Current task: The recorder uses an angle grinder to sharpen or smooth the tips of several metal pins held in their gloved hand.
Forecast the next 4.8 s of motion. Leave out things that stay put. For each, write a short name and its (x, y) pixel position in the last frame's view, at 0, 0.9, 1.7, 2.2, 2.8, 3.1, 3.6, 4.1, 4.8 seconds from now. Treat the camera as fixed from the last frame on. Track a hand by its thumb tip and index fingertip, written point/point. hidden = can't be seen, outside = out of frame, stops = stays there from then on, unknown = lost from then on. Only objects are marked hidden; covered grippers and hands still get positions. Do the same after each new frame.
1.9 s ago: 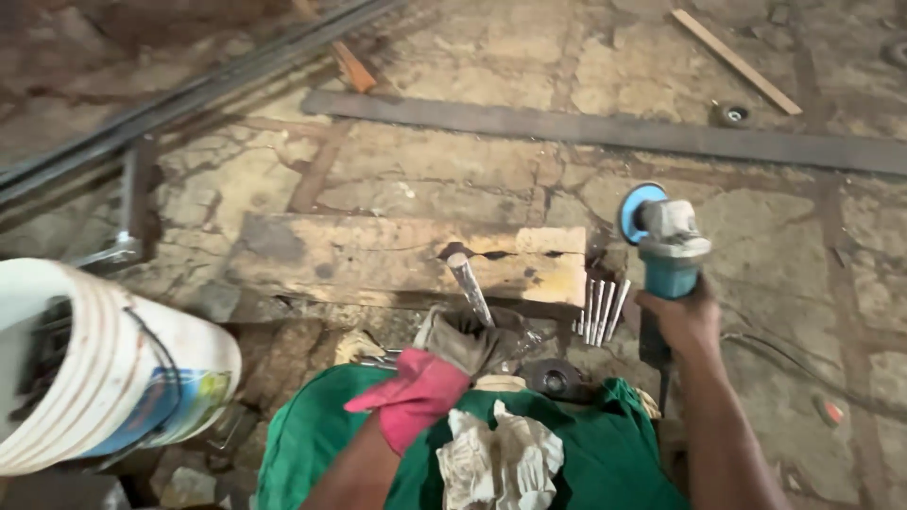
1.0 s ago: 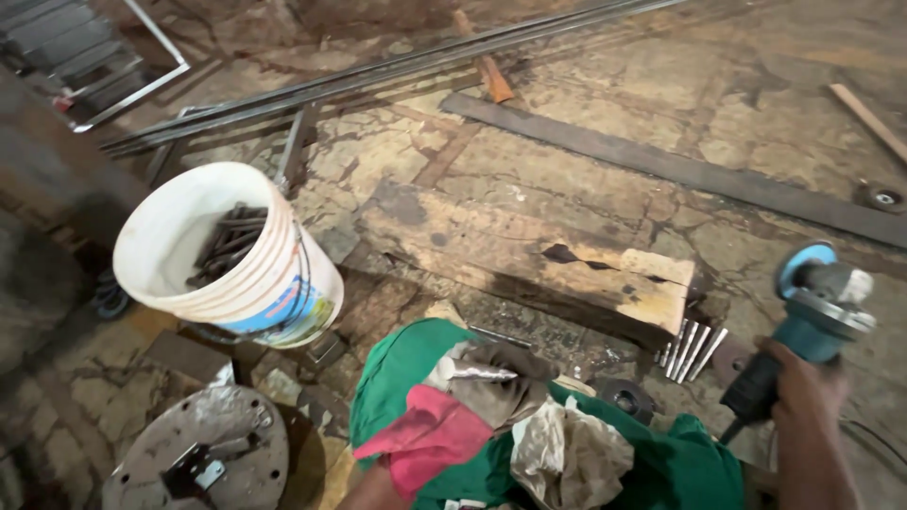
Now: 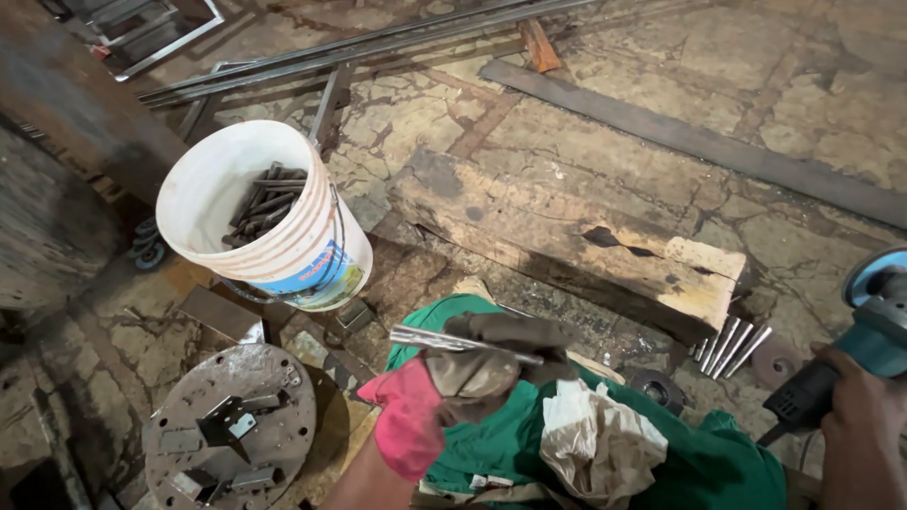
teal angle grinder with blue disc: (876, 340) (887, 347) (855, 341) (840, 332) (736, 357) (730, 360) (738, 372) (733, 362) (717, 345)
shiny metal pin: (461, 344) (506, 374) (632, 250) (612, 296) (627, 232) (616, 228) (616, 230) (612, 225) (605, 224)
left hand: (498, 350)/(549, 339) (539, 301)/(557, 297) (636, 252)/(646, 246) (592, 302)/(596, 302) (600, 317)/(601, 316) (612, 316)/(614, 313) (603, 320)/(606, 316) (600, 312)/(603, 307) (598, 308)/(599, 297)
right hand: (820, 354)/(848, 353) (831, 359)/(873, 350) (801, 355)/(833, 348) (789, 350)/(825, 342) (726, 387)/(756, 366) (723, 392)/(750, 374) (730, 404)/(772, 382) (724, 393)/(767, 366) (708, 375)/(736, 358)

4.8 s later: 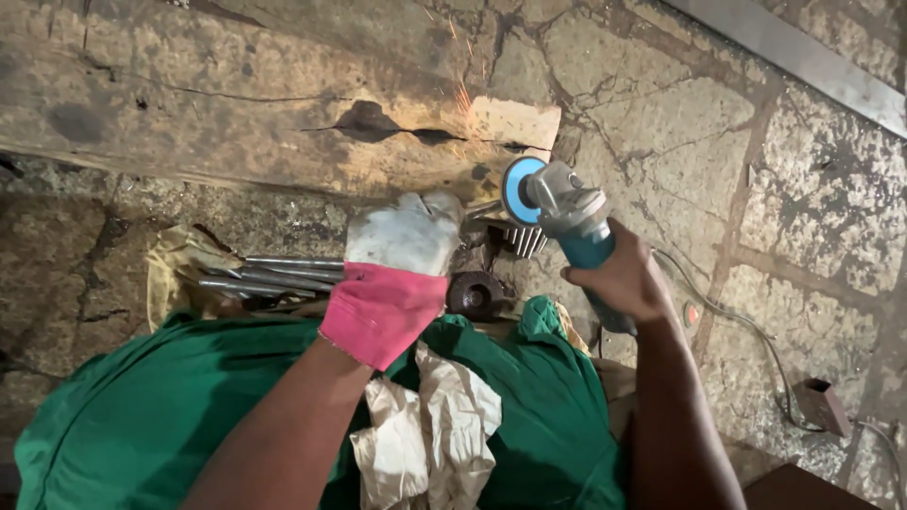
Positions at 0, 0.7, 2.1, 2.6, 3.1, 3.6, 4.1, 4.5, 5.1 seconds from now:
teal angle grinder with blue disc: (575, 222) (579, 239) (740, 196) (753, 199) (755, 194) (740, 209) (751, 213) (743, 232) (757, 238)
shiny metal pin: (479, 210) (494, 206) (588, 259) (619, 232) hidden hidden hidden hidden hidden
left hand: (435, 236)/(433, 212) (434, 254)/(425, 260) (429, 298)/(431, 285) (449, 255)/(479, 238) (337, 254)/(355, 248) outside (405, 269)/(390, 244) (376, 280)/(364, 259) (359, 270)/(353, 261)
right hand: (567, 276)/(591, 232) (579, 291)/(601, 243) (699, 219)/(724, 198) (706, 224)/(720, 209) (705, 212)/(696, 205) (708, 212)/(724, 202) (689, 233)/(728, 211) (692, 249)/(716, 235) (693, 255)/(714, 240)

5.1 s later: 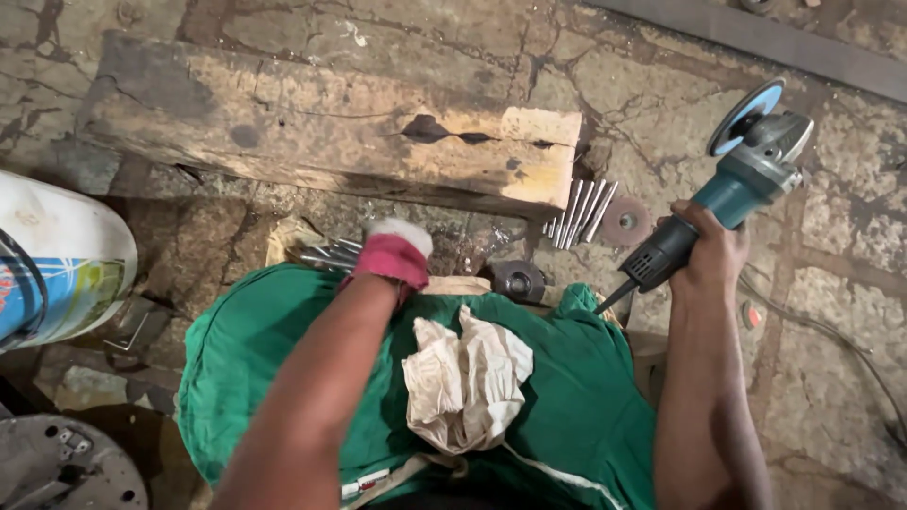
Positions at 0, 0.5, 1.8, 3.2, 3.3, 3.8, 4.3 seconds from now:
teal angle grinder with blue disc: (743, 181) (737, 176) (603, 202) (563, 206) (564, 205) (565, 207) (585, 200)
shiny metal pin: hidden (459, 167) (497, 206) (487, 206) (490, 204) (491, 205) (495, 214)
left hand: (416, 251)/(413, 248) (438, 170)/(429, 174) (451, 217)/(455, 222) (484, 213)/(477, 211) (484, 210)/(479, 206) (484, 208)/(479, 208) (469, 213)/(448, 224)
right hand: (686, 204)/(709, 194) (683, 200)/(706, 188) (590, 240)/(628, 205) (568, 249)/(598, 208) (568, 248)/(599, 205) (574, 250)/(599, 212) (586, 242)/(615, 206)

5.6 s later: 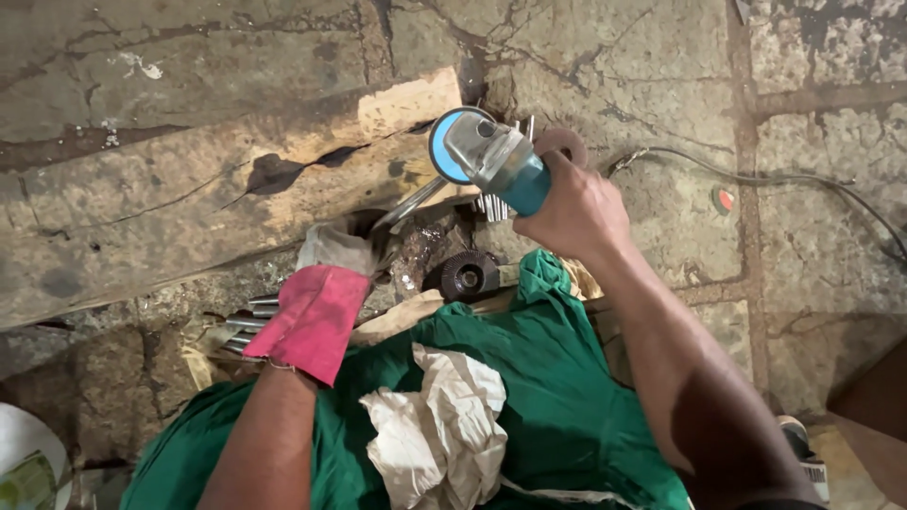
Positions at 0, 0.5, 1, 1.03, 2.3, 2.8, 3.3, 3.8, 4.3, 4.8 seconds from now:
teal angle grinder with blue disc: (507, 167) (492, 178) (482, 188) (481, 190) (534, 156) (518, 163) (493, 171) (477, 195) (506, 167) (499, 168)
shiny metal pin: (412, 203) (405, 209) (400, 213) (400, 212) (423, 196) (422, 194) (406, 204) (397, 213) (414, 200) (412, 202)
left hand: (352, 225)/(344, 239) (392, 224)/(389, 218) (385, 221)/(380, 220) (383, 220)/(376, 223) (401, 229)/(398, 215) (366, 231)/(370, 224) (388, 232)/(380, 206) (378, 239)/(375, 244) (368, 226)/(370, 225) (366, 229)/(368, 233)
right hand: (523, 226)/(544, 165) (516, 235)/(531, 173) (513, 241)/(526, 179) (510, 243)/(525, 179) (547, 217)/(564, 138) (528, 223)/(557, 155) (505, 232)/(527, 168) (504, 240)/(515, 182) (525, 223)/(540, 150) (519, 227)/(531, 162)

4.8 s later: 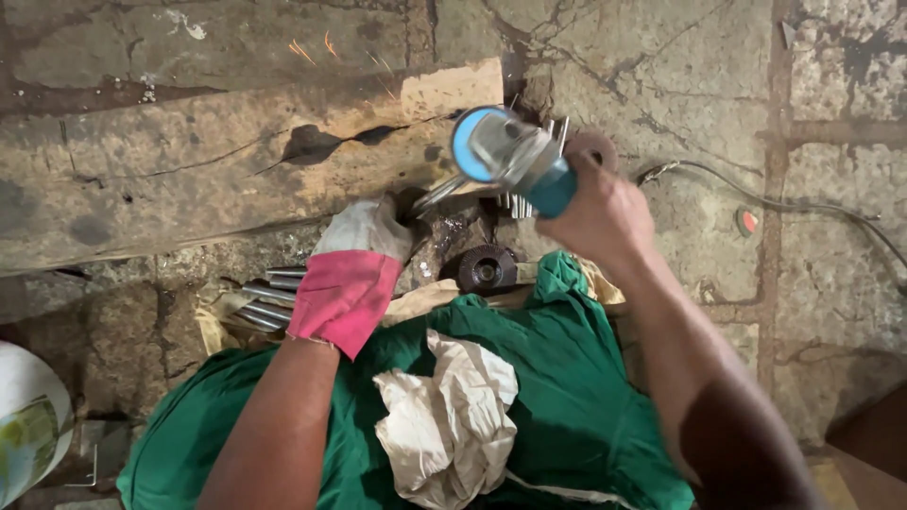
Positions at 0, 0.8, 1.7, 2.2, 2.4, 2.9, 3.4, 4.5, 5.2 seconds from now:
teal angle grinder with blue disc: (531, 169) (550, 162) (571, 153) (557, 157) (538, 173) (543, 166) (508, 190) (559, 158) (566, 151)
shiny metal pin: (441, 194) (447, 189) (456, 184) (454, 188) (448, 195) (448, 194) (423, 206) (457, 184) (460, 183)
left hand: (394, 217)/(394, 221) (396, 214)/(396, 221) (394, 214)/(398, 215) (415, 222)/(403, 223) (383, 247)/(384, 240) (398, 212)/(410, 215) (396, 221)/(400, 226) (383, 217)/(388, 220) (401, 223)/(398, 219)
right hand: (546, 229)/(563, 165) (557, 221)/(583, 149) (572, 213)/(610, 151) (559, 222)/(593, 152) (547, 232)/(577, 166) (545, 229)/(578, 158) (525, 246)/(547, 179) (560, 216)/(594, 149) (563, 213)/(596, 139)

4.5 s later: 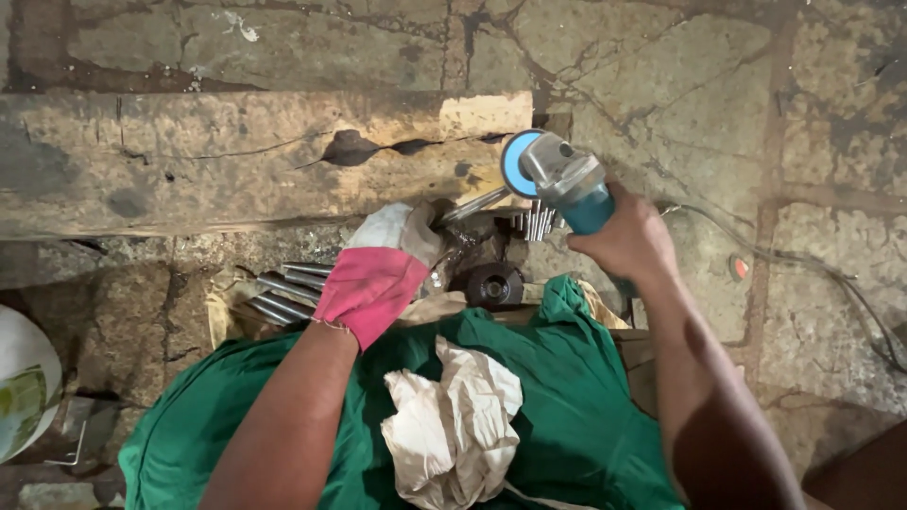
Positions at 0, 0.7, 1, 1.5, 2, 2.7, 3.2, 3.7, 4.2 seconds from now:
teal angle grinder with blue disc: (572, 187) (581, 181) (585, 180) (562, 194) (556, 196) (587, 186) (547, 206) (564, 190) (560, 198)
shiny metal pin: (476, 204) (480, 203) (473, 205) (466, 212) (454, 216) (464, 207) (447, 217) (460, 208) (457, 213)
left hand: (403, 230)/(406, 233) (422, 237)/(418, 233) (426, 238)/(410, 237) (412, 234)/(406, 232) (395, 240)/(391, 242) (425, 229)/(415, 238) (441, 222)/(432, 225) (442, 227)/(440, 232) (443, 228)/(433, 225)
right hand: (571, 241)/(606, 182) (575, 239)/(609, 172) (583, 238)/(621, 182) (571, 250)/(601, 192) (568, 253)/(586, 195) (589, 243)/(612, 173) (560, 261)/(582, 207) (573, 243)/(596, 187) (572, 255)/(592, 201)

